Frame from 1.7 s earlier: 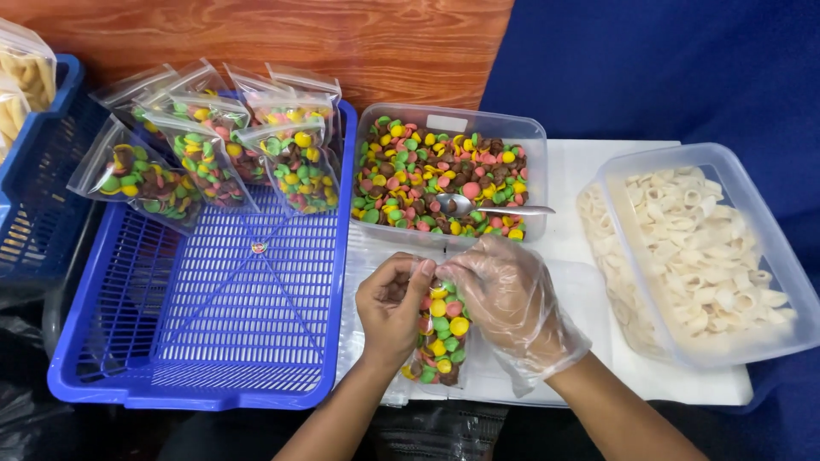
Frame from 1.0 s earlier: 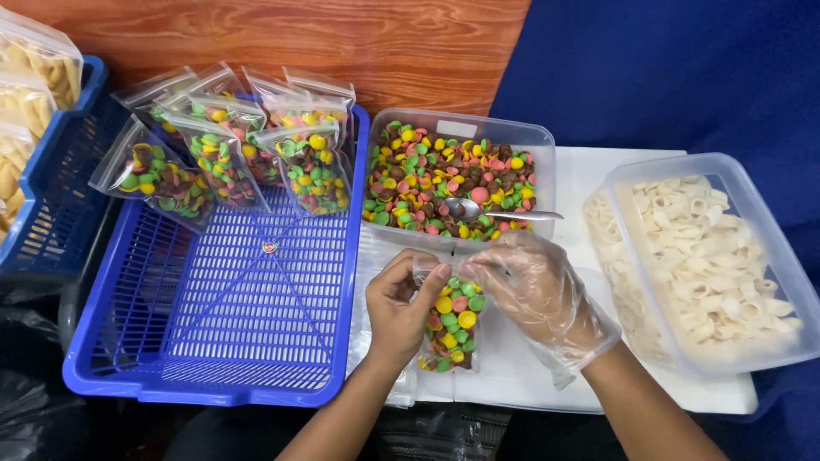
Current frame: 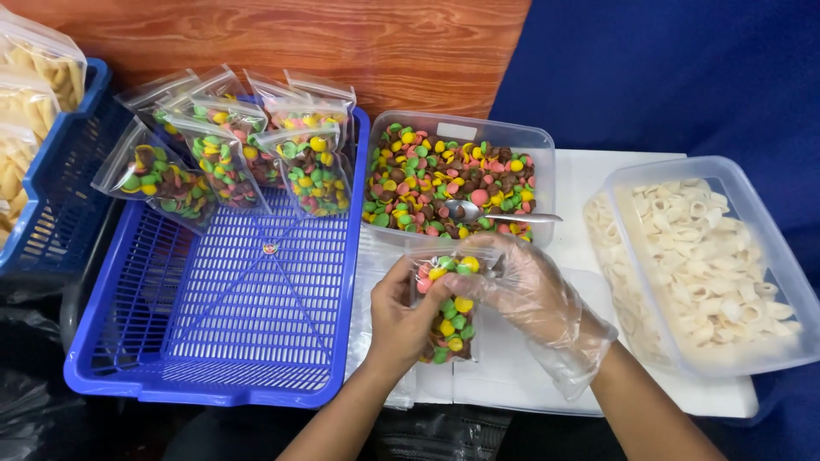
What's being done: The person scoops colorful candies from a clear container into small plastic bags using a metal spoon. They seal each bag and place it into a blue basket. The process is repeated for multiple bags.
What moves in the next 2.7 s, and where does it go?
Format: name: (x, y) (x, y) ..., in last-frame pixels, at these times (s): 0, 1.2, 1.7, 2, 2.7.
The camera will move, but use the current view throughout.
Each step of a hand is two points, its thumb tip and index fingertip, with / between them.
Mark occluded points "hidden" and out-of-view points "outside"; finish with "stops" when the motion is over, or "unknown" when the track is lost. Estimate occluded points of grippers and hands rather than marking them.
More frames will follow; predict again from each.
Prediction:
zip bag full of colorful candies: (448, 307) (428, 294) (479, 283) (488, 255) (425, 282)
left hand: (462, 278)/(451, 260) (398, 281)/(414, 249) (430, 269)/(423, 242) (448, 265)/(438, 236) (448, 312)/(408, 261)
right hand: (446, 280)/(457, 249) (414, 313)/(415, 268) (433, 266)/(461, 268) (458, 256)/(486, 250) (468, 287)/(439, 244)

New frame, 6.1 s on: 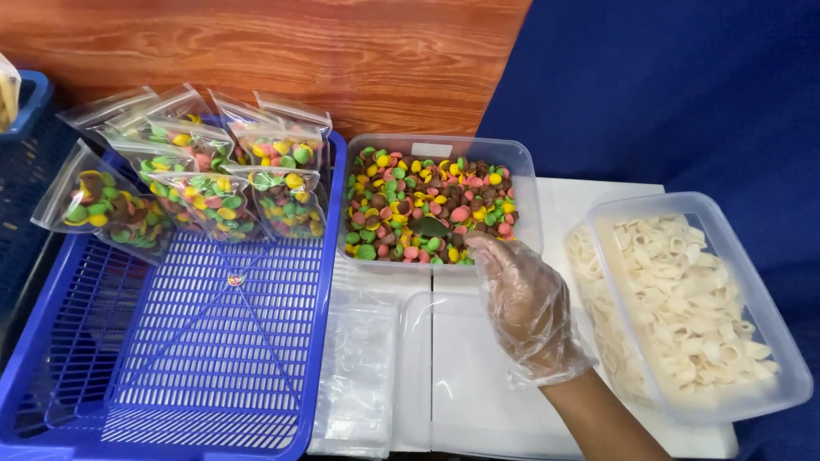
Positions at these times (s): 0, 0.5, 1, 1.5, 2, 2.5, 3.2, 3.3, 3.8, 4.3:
metal spoon: (459, 234) (477, 225) (478, 232) (482, 238) stops
small clear zip bag: hidden hidden outside outside (451, 431) (425, 334) (434, 368) (430, 367) stops
right hand: (474, 252)/(472, 236) (498, 236)/(487, 225) (505, 242)/(507, 227) (460, 419)/(441, 410) (490, 384)/(475, 390) (469, 417)/(417, 289) (407, 420)/(450, 299) (399, 420)/(444, 301) (403, 405)/(444, 301) (393, 388)/(439, 303)

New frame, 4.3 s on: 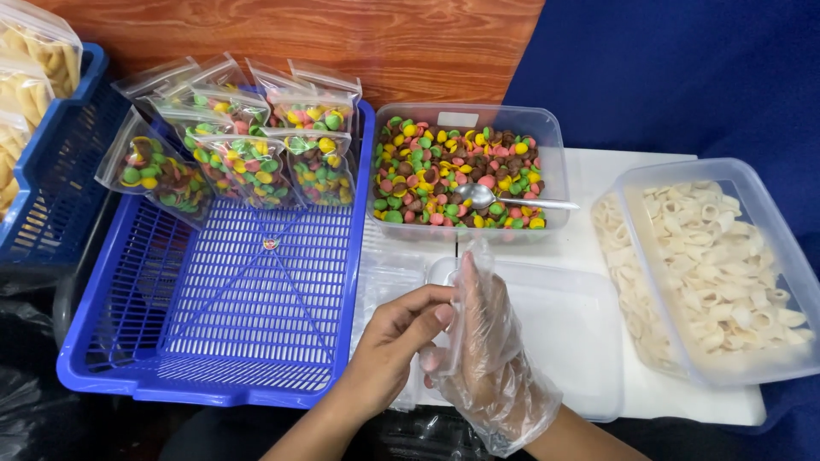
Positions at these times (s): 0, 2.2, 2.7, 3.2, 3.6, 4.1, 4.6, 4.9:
small clear zip bag: (455, 320) (449, 299) (500, 324) (506, 365) (505, 354) (470, 338) (430, 332) (452, 334)
left hand: (448, 312)/(468, 302) (475, 356)/(472, 320) (475, 358)/(460, 375) (527, 404)/(527, 316) (539, 427)/(527, 304) (492, 375)/(464, 293) (429, 350)/(427, 283) (475, 393)/(455, 278)

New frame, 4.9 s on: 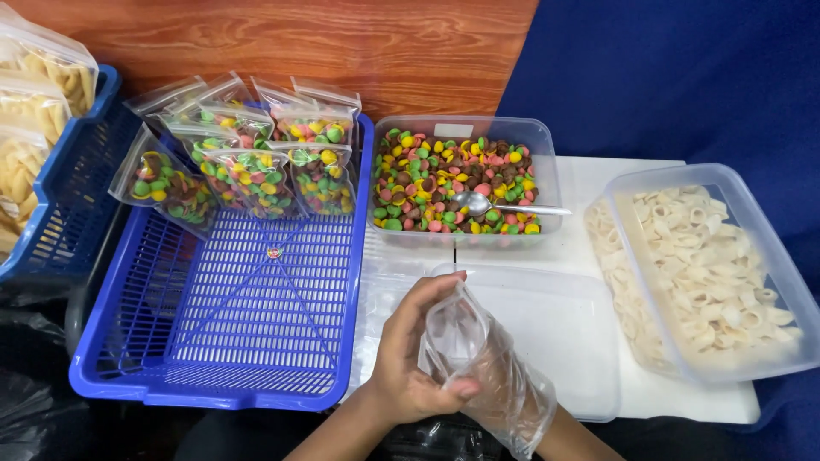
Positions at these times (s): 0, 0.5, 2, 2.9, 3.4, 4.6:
metal spoon: (504, 207) (504, 207) (455, 142) (477, 159) (518, 175) (504, 241)
small clear zip bag: (452, 333) (442, 314) (429, 295) (436, 287) (446, 266) (445, 281)
left hand: (474, 387)/(455, 279) (478, 335)/(435, 276) (458, 315)/(422, 260) (470, 307)/(428, 250) (485, 270)/(438, 226) (480, 294)/(434, 241)
right hand: (424, 397)/(436, 300) (525, 252)/(540, 206) (493, 120)/(475, 131) (515, 136)/(500, 148) (580, 148)/(558, 159) (577, 275)/(535, 273)

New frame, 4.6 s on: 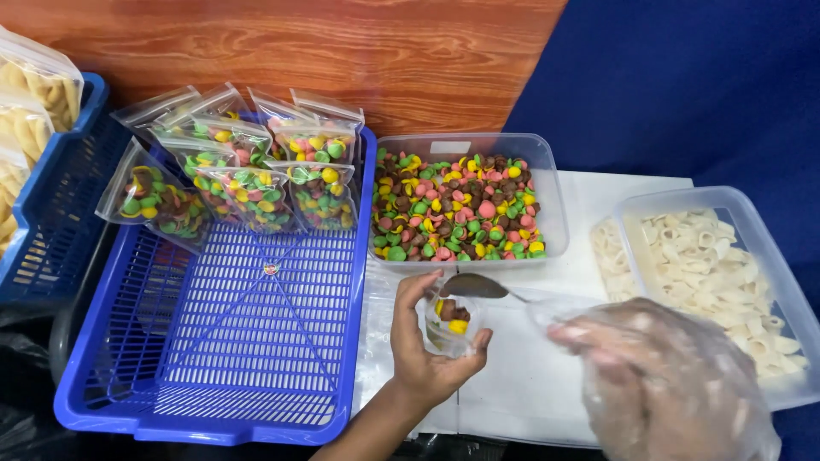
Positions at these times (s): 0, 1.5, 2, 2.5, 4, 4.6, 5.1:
metal spoon: (519, 298) (494, 227) (525, 225) (531, 267) (510, 233) (540, 259) (482, 335)
small clear zip bag: (451, 320) (445, 318) (446, 300) (450, 308) (443, 311) (443, 298) (453, 325)
left hand: (487, 334)/(440, 277) (478, 326)/(436, 271) (481, 303)/(435, 255) (487, 308)/(438, 257) (478, 316)/(434, 263) (486, 302)/(436, 252) (495, 343)/(444, 289)
right hand: (597, 340)/(549, 326) (536, 217)/(517, 217) (591, 217)/(568, 223) (601, 251)/(574, 264) (559, 217)/(534, 221) (609, 239)/(610, 270) (525, 376)/(502, 350)

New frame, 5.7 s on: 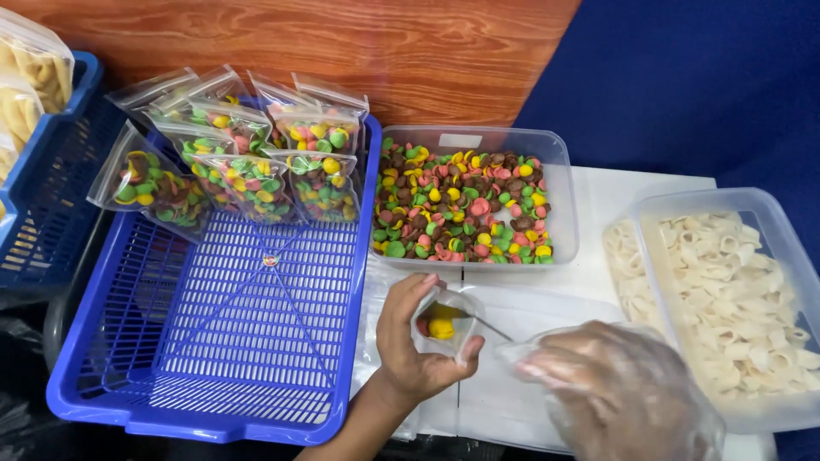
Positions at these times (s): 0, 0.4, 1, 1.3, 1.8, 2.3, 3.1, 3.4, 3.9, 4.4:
metal spoon: (491, 328) (472, 345) (515, 187) (476, 187) (492, 194) (552, 205) (524, 261) (469, 315) (471, 343) (485, 368)
small clear zip bag: (443, 324) (451, 341) (441, 323) (439, 325) (439, 321) (446, 298) (445, 301) (444, 309) (448, 327) (472, 361)
left hand: (480, 340)/(433, 285) (485, 388)/(454, 301) (476, 345)/(434, 277) (478, 346)/(432, 285) (484, 337)/(436, 280) (489, 294)/(445, 250) (495, 298)/(444, 248) (482, 317)/(447, 259) (484, 338)/(445, 278) (506, 385)/(477, 312)
right hand: (551, 378)/(522, 356) (533, 372)/(513, 363) (560, 177)/(535, 181) (498, 176)/(485, 169) (527, 176)/(509, 176) (620, 185)/(600, 187) (585, 248)/(556, 254) (532, 327)/(506, 309) (518, 376)/(485, 357) (516, 390)/(490, 382)

